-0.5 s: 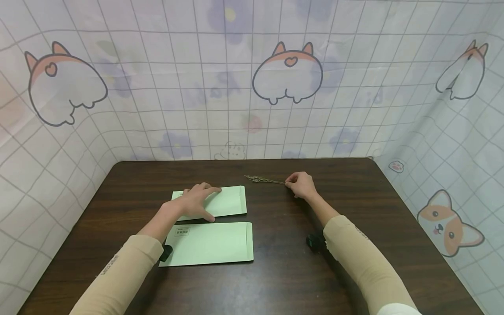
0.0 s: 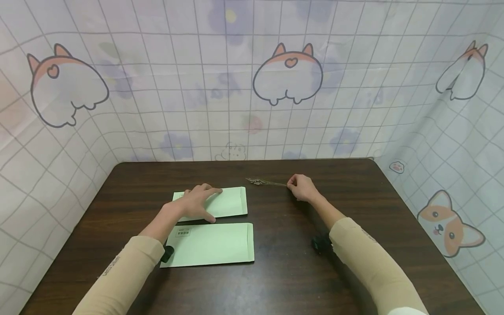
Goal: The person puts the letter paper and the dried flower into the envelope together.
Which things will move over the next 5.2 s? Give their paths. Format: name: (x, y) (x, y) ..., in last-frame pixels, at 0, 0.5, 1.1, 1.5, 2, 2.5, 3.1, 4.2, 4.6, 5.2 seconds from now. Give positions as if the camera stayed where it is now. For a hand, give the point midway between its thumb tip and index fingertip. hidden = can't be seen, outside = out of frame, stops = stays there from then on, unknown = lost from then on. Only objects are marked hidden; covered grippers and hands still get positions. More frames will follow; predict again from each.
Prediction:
dried flower sprig: (267, 183) (266, 185) (262, 194) (256, 196) (251, 196) (248, 196) (246, 198) stops
right hand: (286, 184) (286, 186) (285, 191) (278, 192) (270, 192) (266, 194) (262, 194) (256, 194) (252, 194) (247, 193)

